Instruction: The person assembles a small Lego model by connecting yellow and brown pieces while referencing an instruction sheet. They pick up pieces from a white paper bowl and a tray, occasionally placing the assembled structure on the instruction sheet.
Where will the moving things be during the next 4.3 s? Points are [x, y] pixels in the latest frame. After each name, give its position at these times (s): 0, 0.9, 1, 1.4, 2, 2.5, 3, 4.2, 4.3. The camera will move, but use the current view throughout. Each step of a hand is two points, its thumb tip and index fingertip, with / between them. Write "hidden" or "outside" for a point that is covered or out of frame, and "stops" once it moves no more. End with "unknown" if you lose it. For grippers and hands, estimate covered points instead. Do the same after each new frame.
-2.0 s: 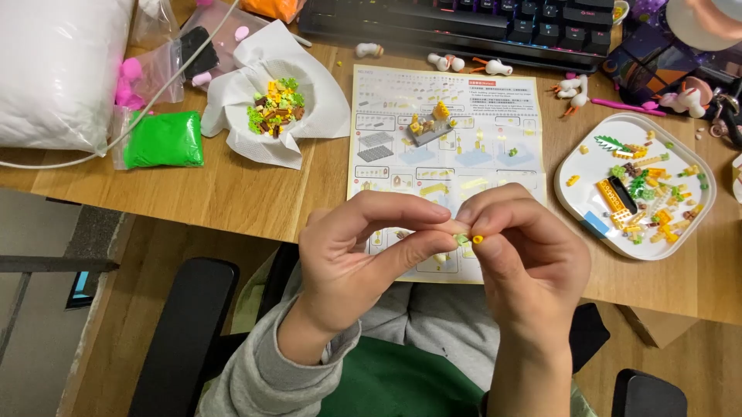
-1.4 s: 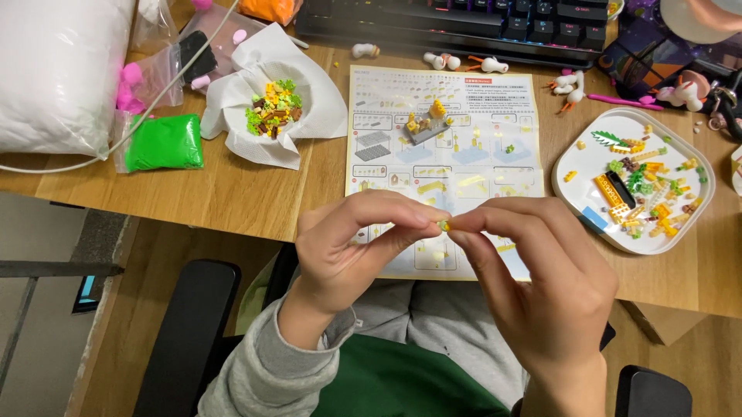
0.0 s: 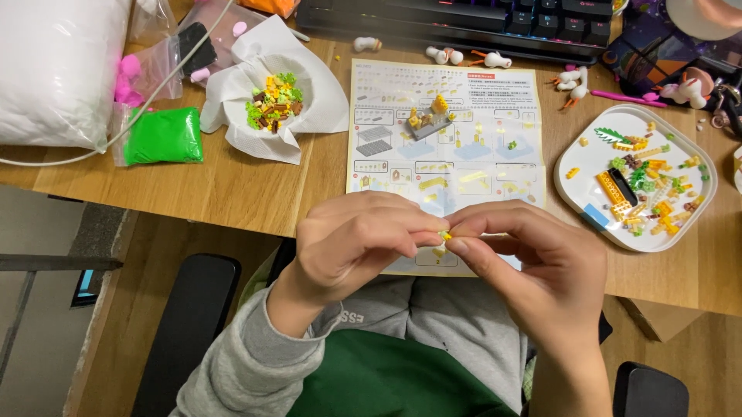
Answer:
small light green Lego piece: [442, 235] [453, 245] [451, 246] [456, 235] [461, 230] [461, 229] hidden [474, 213] [474, 206]
small round yellow Lego piece: [448, 236] [456, 248] [454, 249] [456, 234] [458, 228] [456, 228] [457, 227] [464, 216] [465, 211]
left hand: [421, 248]/[419, 245] [428, 259]/[421, 258] [424, 262]/[421, 262] [424, 247]/[421, 256] [428, 247]/[418, 252] [434, 245]/[417, 250] [434, 245]/[419, 248] [436, 230]/[421, 229] [442, 222]/[416, 228]
right hand: [456, 240]/[458, 238] [463, 253]/[468, 245] [461, 255]/[467, 247] [460, 237]/[461, 226] [472, 229]/[468, 220] [464, 232]/[464, 219] [467, 229]/[467, 223] [476, 219]/[472, 210] [480, 215]/[475, 203]

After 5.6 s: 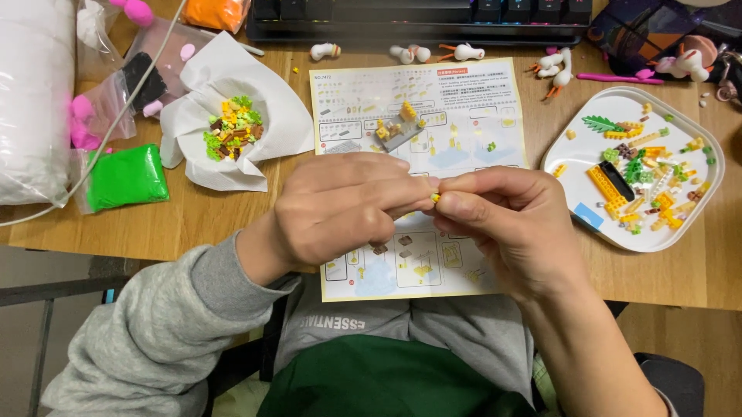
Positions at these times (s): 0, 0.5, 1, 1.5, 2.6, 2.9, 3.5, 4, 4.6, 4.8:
small light green Lego piece: [432, 197] [432, 192] [432, 187] hidden [421, 179] [424, 187] [426, 187] [416, 174] stops
small round yellow Lego piece: [436, 198] [436, 200] [438, 191] hidden [426, 182] [427, 191] [429, 191] [423, 178] stops
left hand: [399, 222]/[384, 221] [397, 221]/[402, 211] [420, 203]/[392, 217] [413, 194]/[423, 177] [410, 179]/[419, 168] [415, 185]/[425, 177] [414, 186]/[426, 177] [403, 172]/[413, 167] stops
right hand: [448, 202]/[444, 187] [447, 205]/[445, 194] [450, 196]/[452, 181] [440, 188]/[440, 179] [432, 189]/[436, 172] [435, 196]/[439, 182] [436, 197]/[436, 183] [430, 185]/[433, 167] [429, 185]/[428, 169] [430, 186]/[429, 171]

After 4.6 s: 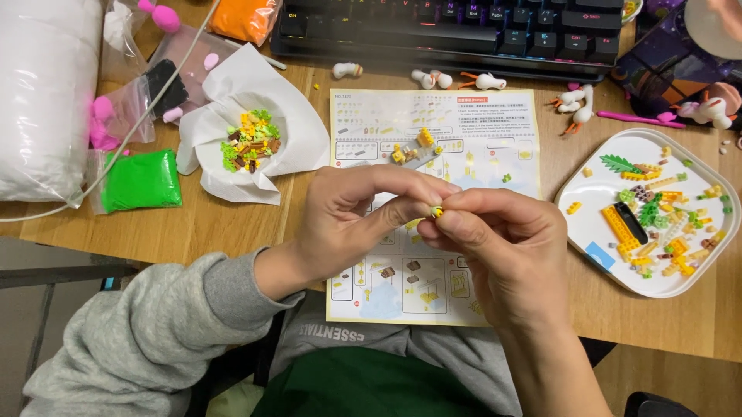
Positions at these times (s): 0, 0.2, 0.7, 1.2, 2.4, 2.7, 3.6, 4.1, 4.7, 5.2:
small light green Lego piece: [432, 212] [434, 212] [428, 209] [432, 205] [412, 195] [413, 197] [415, 199] [416, 199] [435, 219] hidden
small round yellow Lego piece: [438, 213] [438, 213] [434, 209] [441, 206] [490, 202] [495, 205] [483, 216] [484, 217] [491, 240] hidden
left hand: [421, 208]/[433, 200] [423, 209]/[435, 201] [417, 209]/[430, 201] [420, 208]/[429, 198] [402, 195]/[411, 187] [400, 199]/[407, 188] [405, 200]/[409, 191] [406, 200]/[410, 192] [427, 220]/[428, 211] [502, 280]/[495, 269]
right hand: [446, 219]/[445, 203] [446, 221]/[445, 205] [444, 219]/[445, 199] [450, 213]/[449, 197] [488, 202]/[477, 211] [488, 211]/[482, 219] [487, 211]/[472, 222] [492, 210]/[468, 223] [504, 236]/[484, 239] [715, 246]/[696, 236]

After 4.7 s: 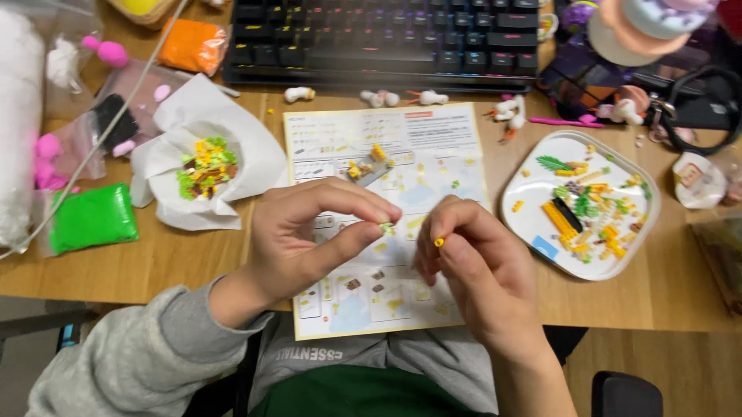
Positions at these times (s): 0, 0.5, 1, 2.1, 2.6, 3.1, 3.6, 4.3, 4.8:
gray and yellow Lego model: [370, 168] [370, 168] [370, 168] [370, 168] [380, 165] [385, 163] [394, 160] stops
instruction sheet: [392, 217] [392, 217] [392, 217] [392, 217] [392, 217] [402, 211] [394, 205] [387, 198] [386, 212]
left hand: [380, 229]/[381, 221] [454, 279]/[448, 269] [552, 180]/[546, 183] [348, 136]/[344, 137] [351, 158]/[349, 157] [360, 234]/[363, 148] [351, 232]/[350, 137] [343, 219]/[342, 138] [335, 155]/[330, 128]
right hand: [450, 237]/[435, 243] [639, 230]/[623, 222] [660, 233]/[639, 226] [412, 148]/[383, 129] [393, 167]/[381, 144] [401, 173]/[390, 138] [408, 174]/[409, 147] [426, 140]/[423, 139] [449, 99]/[441, 115]

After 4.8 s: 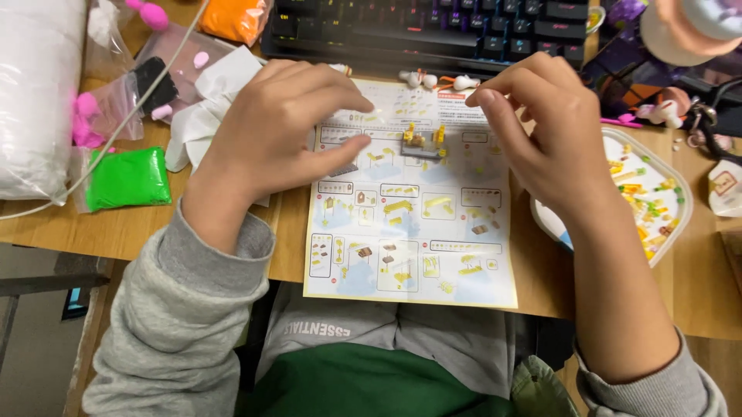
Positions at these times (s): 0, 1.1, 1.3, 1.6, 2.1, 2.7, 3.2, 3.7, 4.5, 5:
white paper-lined bowl of Lego pieces: [220, 122] [234, 140] [232, 137] [236, 129] [305, 109] [320, 120] [313, 122] [314, 123] [297, 127] [295, 131]
left hand: [366, 138]/[365, 111] [268, 177]/[188, 97] [263, 169]/[188, 92] [273, 173]/[188, 73] [329, 164]/[292, 43] [332, 184]/[322, 68] [327, 184]/[314, 67] [327, 185]/[313, 71] [311, 184]/[290, 80] [311, 187]/[290, 83]
right hand: [487, 90]/[475, 106] [272, 153]/[257, 133] [285, 163]/[270, 149] [323, 154]/[304, 133] [385, 104]/[377, 109] outside outside unknown

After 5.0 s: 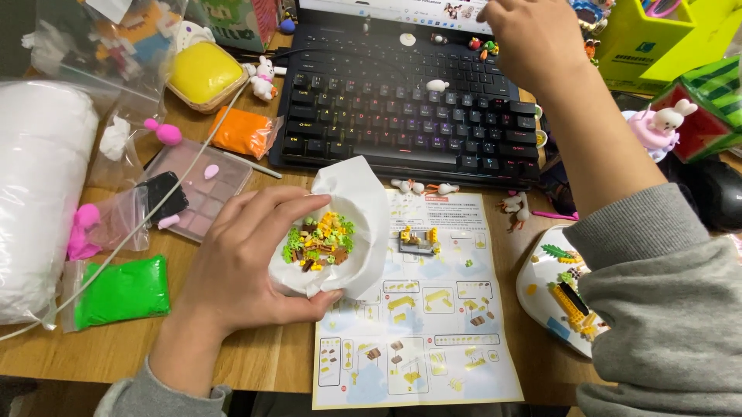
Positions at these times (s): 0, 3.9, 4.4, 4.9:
white paper-lined bowl of Lego pieces: [321, 240] [322, 246] [328, 240] [325, 271]
left hand: [336, 292]/[323, 203] [336, 296]/[328, 214] [345, 288]/[332, 206] [347, 319]/[324, 226]

